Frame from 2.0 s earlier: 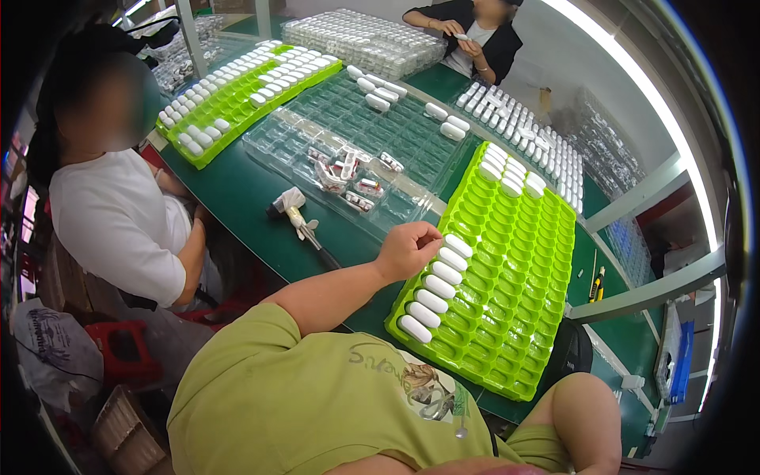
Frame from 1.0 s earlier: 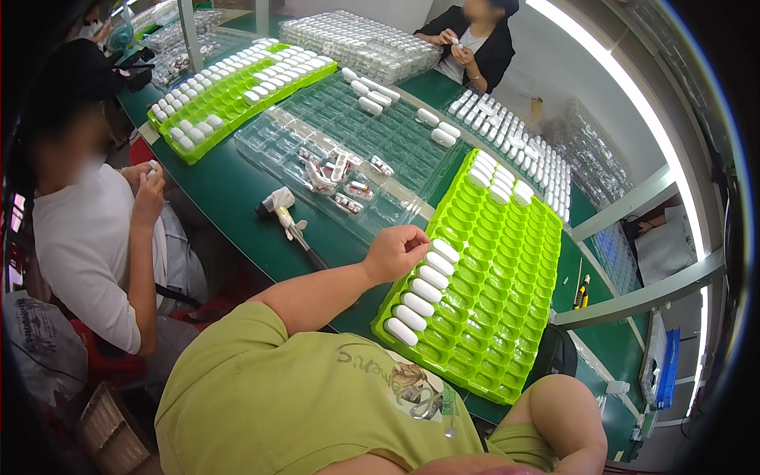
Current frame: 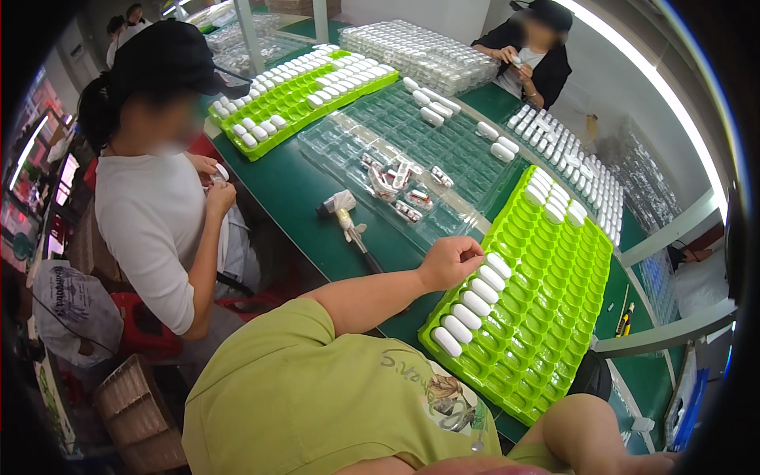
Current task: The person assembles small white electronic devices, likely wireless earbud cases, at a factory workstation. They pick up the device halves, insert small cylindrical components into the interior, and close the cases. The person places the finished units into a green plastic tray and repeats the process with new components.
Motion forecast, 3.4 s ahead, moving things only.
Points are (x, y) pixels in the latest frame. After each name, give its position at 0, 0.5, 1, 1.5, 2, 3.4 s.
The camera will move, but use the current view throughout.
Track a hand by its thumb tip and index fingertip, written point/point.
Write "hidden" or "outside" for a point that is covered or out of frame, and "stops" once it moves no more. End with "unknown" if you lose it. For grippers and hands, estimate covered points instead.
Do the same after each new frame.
left hand: (480, 259)/(477, 256) (482, 262)/(479, 259) (481, 263)/(478, 259) (479, 265)/(479, 262) (477, 273)/(477, 269) (476, 262)/(473, 236)

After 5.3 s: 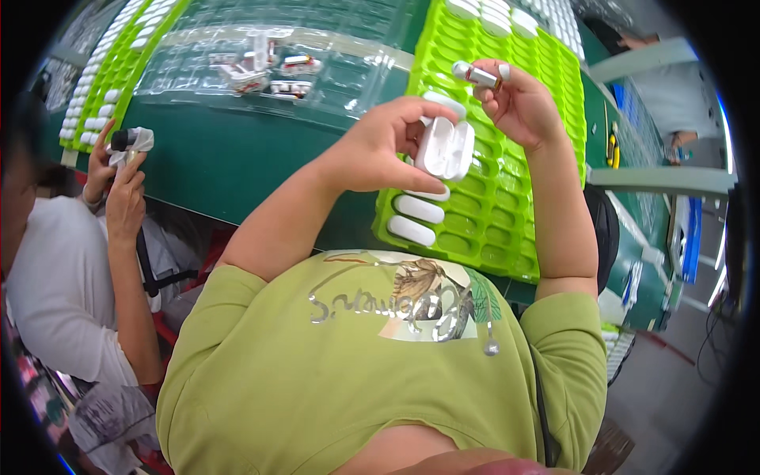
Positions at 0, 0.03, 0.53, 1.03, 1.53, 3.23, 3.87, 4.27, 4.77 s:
white earbud case shell: (445, 148) (445, 151) (439, 204) (436, 202) (435, 189) (446, 169) stops
earbud case insert with battery: (477, 76) (479, 87) (470, 153) (471, 164) (467, 150) (463, 172) stops
left hand: (434, 189)/(454, 120) (433, 192)/(456, 122) (416, 240)/(465, 182) (405, 236)/(462, 183) (403, 218)/(464, 170) (438, 203)/(458, 141) stops
right hand: (495, 66)/(473, 66) (500, 77)/(478, 79) (489, 140)/(480, 139) (485, 152)/(474, 145) (455, 188)/(481, 125) (452, 205)/(470, 148) (459, 200)/(478, 142) (461, 201)/(474, 147) (461, 204)/(474, 151)

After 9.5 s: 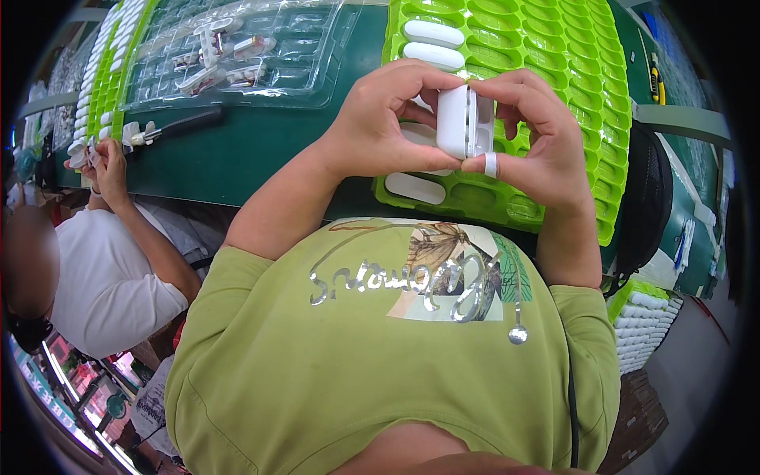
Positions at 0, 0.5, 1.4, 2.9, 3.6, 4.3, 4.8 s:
white earbud case shell: (458, 121) (458, 125) (453, 111) hidden hidden (682, 179) (627, 125)
earbud case insert with battery: (471, 122) (469, 123) hidden hidden (542, 69) (518, 90) hidden
left hand: (451, 158)/(461, 84) (447, 160)/(459, 85) (452, 149)/(453, 62) unknown
right hand: (470, 159)/(475, 93) (467, 164)/(468, 91) (465, 139)/(463, 81) unknown

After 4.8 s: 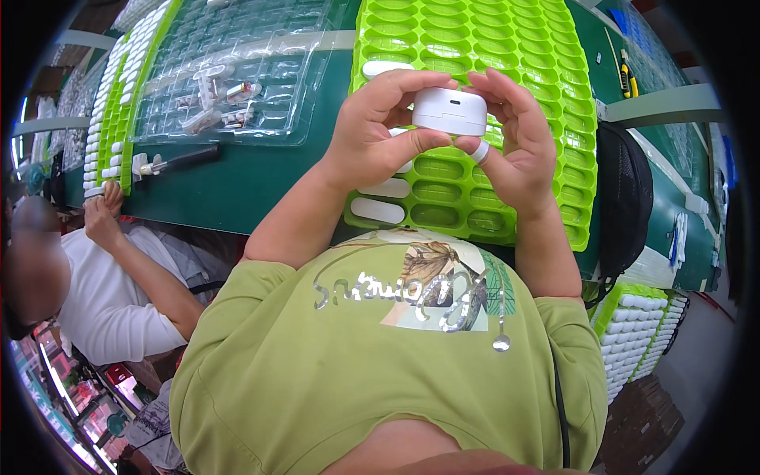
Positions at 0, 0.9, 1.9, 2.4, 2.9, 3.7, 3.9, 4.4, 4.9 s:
white earbud case shell: (450, 112) (470, 106) (449, 109) (432, 55) (394, 50) stops
left hand: (443, 140)/(442, 76) (464, 129)/(451, 109) (448, 126)/(441, 113) (384, 160)/(377, 130) (289, 181)/(283, 161) unknown
right hand: (458, 136)/(480, 81) (483, 116)/(484, 102) (473, 109)/(460, 94) (439, 73)/(439, 52) (422, 36)/(411, 19) (357, 397)/(265, 377) (331, 344)/(250, 297) (360, 249)/(309, 172) (387, 207)/(342, 130)

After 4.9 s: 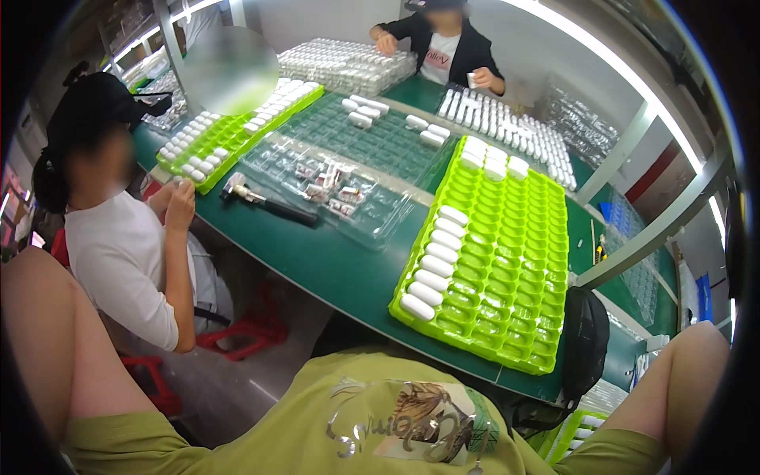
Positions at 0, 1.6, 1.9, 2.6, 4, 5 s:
white earbud case shell: (431, 139) (431, 139) (431, 139) (429, 132) (370, 270) (386, 263)
earbud case insert with battery: (317, 194) (317, 194) (317, 194) (317, 194) (317, 194) (431, 261)
left hand: (173, 177)/(162, 168) (257, 117)/(260, 92) (209, 123)/(250, 78) (410, 224)/(410, 221) (373, 293)/(367, 250) (383, 283)/(385, 243)
right hand: (463, 264)/(454, 227) (560, 246)/(536, 198) (523, 98)/(506, 85) (439, 146)/(439, 140) (363, 205)/(359, 199) (440, 273)/(444, 260)

